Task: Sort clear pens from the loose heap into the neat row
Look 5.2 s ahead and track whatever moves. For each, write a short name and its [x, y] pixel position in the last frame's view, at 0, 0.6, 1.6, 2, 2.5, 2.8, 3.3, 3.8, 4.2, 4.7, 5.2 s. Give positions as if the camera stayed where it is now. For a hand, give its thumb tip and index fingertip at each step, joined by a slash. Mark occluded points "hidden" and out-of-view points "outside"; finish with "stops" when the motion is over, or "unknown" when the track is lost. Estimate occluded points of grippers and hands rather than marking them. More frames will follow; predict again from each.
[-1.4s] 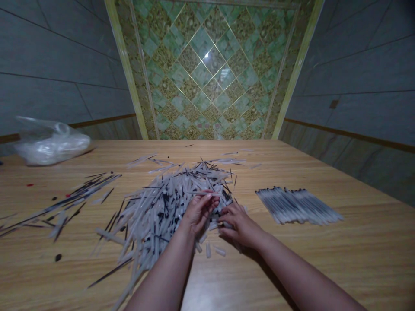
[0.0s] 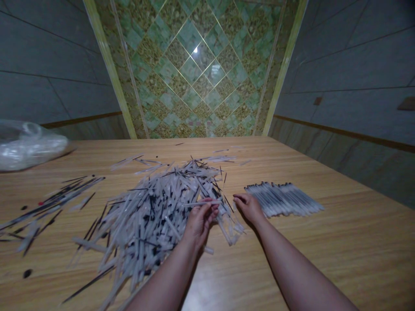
clear pen barrel: [203, 204] [198, 202] [192, 199] [193, 199] [194, 199] [196, 201] [198, 199] [200, 201] stops
small black pen tip: hidden hidden hidden hidden [223, 203] [225, 194] [220, 195] [220, 199] [219, 200] hidden hidden
left hand: [211, 204]/[209, 200] [208, 202]/[205, 199] [199, 198]/[198, 196] [201, 199]/[199, 196] [204, 200]/[202, 197] [205, 201]/[204, 197] [207, 201]/[205, 197] [209, 201]/[207, 198] [209, 201]/[208, 198] [212, 203]/[213, 199] [212, 203]/[211, 199]
right hand: [236, 199]/[233, 196] [234, 201]/[230, 198] [221, 210]/[216, 205] [217, 211]/[213, 209] [220, 201]/[223, 205] [226, 195]/[226, 195] [222, 201]/[220, 195] [221, 202]/[221, 198] [221, 201]/[221, 196] [225, 198]/[222, 208] [225, 199]/[222, 203]

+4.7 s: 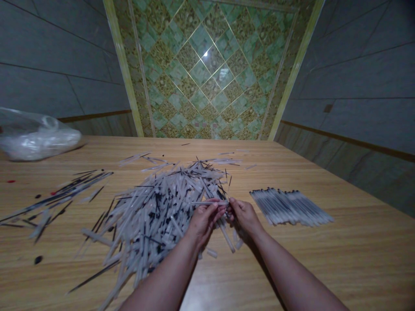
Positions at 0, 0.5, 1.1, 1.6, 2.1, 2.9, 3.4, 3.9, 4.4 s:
clear pen barrel: [209, 203] [209, 203] [209, 203] [209, 203] [210, 203] [208, 204] [220, 207] [223, 207] [224, 208]
clear pen cap: hidden hidden hidden hidden hidden hidden [239, 197] [236, 201] [233, 204]
left hand: [218, 205]/[219, 201] [218, 205]/[217, 201] [218, 205]/[218, 201] [217, 204]/[217, 201] [219, 204]/[219, 202] [214, 202]/[215, 205] [223, 210]/[226, 209] [224, 211]/[226, 211] [223, 209]/[224, 219]
right hand: [231, 200]/[228, 211] [231, 202]/[228, 206] [230, 203]/[227, 203] [231, 203]/[227, 199] [231, 203]/[227, 204] [237, 210]/[237, 211] [242, 194]/[240, 192] [238, 197]/[237, 196] [237, 200]/[236, 199]

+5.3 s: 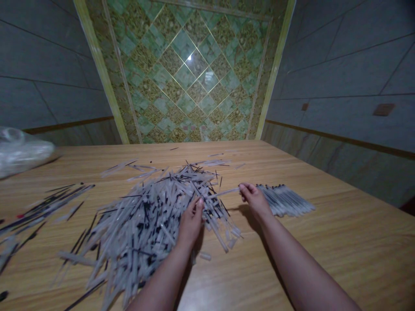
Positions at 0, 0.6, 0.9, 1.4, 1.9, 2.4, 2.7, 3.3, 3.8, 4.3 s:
clear pen barrel: [224, 193] [277, 197] hidden hidden hidden hidden hidden hidden hidden hidden
clear pen barrel: [219, 237] [219, 237] [219, 237] [218, 237] [211, 223] [207, 217] [203, 213] [190, 206] [182, 201] [185, 201]
thin black ink refill: hidden hidden hidden hidden hidden hidden [221, 200] [220, 189] [221, 194] [219, 195]
left hand: [203, 201]/[205, 200] [202, 203]/[206, 200] [202, 204]/[207, 203] [199, 203]/[205, 204] [208, 205]/[210, 212] [205, 204]/[205, 207] [208, 205]/[206, 203] [196, 199]/[197, 200] [183, 199]/[184, 199] [189, 199]/[189, 200]
right hand: [241, 186]/[240, 187] [276, 198]/[276, 195] [243, 198]/[241, 198] [214, 227]/[220, 230] [221, 205]/[220, 209] [227, 202]/[224, 200] [224, 198]/[224, 200] [234, 194]/[231, 193] [235, 196]/[231, 195] [230, 194]/[227, 189]

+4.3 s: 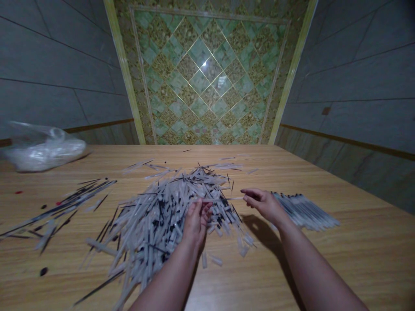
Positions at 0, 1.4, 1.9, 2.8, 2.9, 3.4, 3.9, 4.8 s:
clear pen barrel: [200, 201] [202, 203] [211, 202] [212, 201] [212, 201] [214, 203] stops
left hand: [202, 200]/[202, 201] [205, 201]/[205, 202] [208, 201]/[207, 202] [210, 202]/[209, 202] [210, 202]/[209, 202] [212, 203]/[212, 202] stops
right hand: [244, 198]/[240, 193] [220, 230]/[216, 228] [232, 204]/[234, 200] [230, 204]/[230, 201] [230, 204]/[231, 201] [234, 202]/[232, 213] [234, 202]/[231, 208] [233, 205]/[231, 204]

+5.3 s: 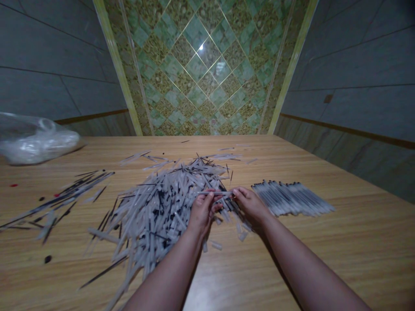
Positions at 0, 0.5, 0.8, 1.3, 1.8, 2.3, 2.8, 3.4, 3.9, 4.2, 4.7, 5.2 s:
clear pen barrel: [215, 194] [205, 197] [206, 196] [217, 198] [223, 200] [225, 202] [225, 201] [223, 201] [226, 196] [268, 169] [293, 197] hidden
clear pen cap: hidden hidden [226, 214] [237, 188] [240, 185] [238, 190] [233, 194] [231, 195] [234, 190] hidden hidden hidden
left hand: [215, 193]/[214, 191] [203, 188]/[206, 192] [208, 191]/[211, 189] [222, 201]/[222, 195] [227, 205]/[229, 199] [227, 206]/[231, 204] [224, 204]/[228, 202] [226, 204]/[227, 211] [223, 198]/[224, 199] [216, 195]/[218, 187] [218, 197]/[221, 191] [221, 208]/[225, 202]
right hand: [234, 192]/[230, 197] [234, 201]/[232, 202] [226, 215]/[231, 217] [239, 191]/[236, 187] [241, 187]/[238, 183] [239, 186]/[240, 186] [233, 192]/[236, 191] [234, 192]/[234, 193] [239, 187]/[238, 188] [279, 172]/[280, 171] [288, 198]/[289, 192] [242, 197]/[238, 195]

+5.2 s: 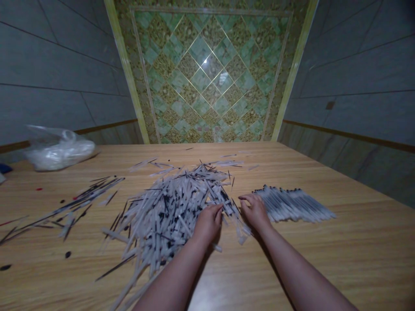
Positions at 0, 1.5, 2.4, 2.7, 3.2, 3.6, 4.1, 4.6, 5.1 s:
clear pen barrel: hidden hidden [208, 217] [214, 218] [214, 213] [209, 207] [209, 205] [210, 206] [214, 197]
thin black ink refill: hidden hidden hidden hidden hidden [240, 199] [241, 287] [232, 258] [245, 229]
left hand: [221, 211]/[226, 206] [195, 200]/[197, 199] [213, 206]/[214, 207] [220, 209]/[218, 211] [224, 212]/[221, 211] [218, 209]/[215, 209] [217, 208]/[214, 208] [219, 207]/[216, 207] [218, 199]/[216, 199]
right hand: [242, 202]/[238, 200] [238, 212]/[233, 210] [239, 209]/[235, 205] [238, 207]/[234, 206] [233, 212]/[238, 213] [241, 205]/[240, 209] [239, 220]/[235, 222] [243, 266]/[241, 266] [240, 221]/[235, 221]

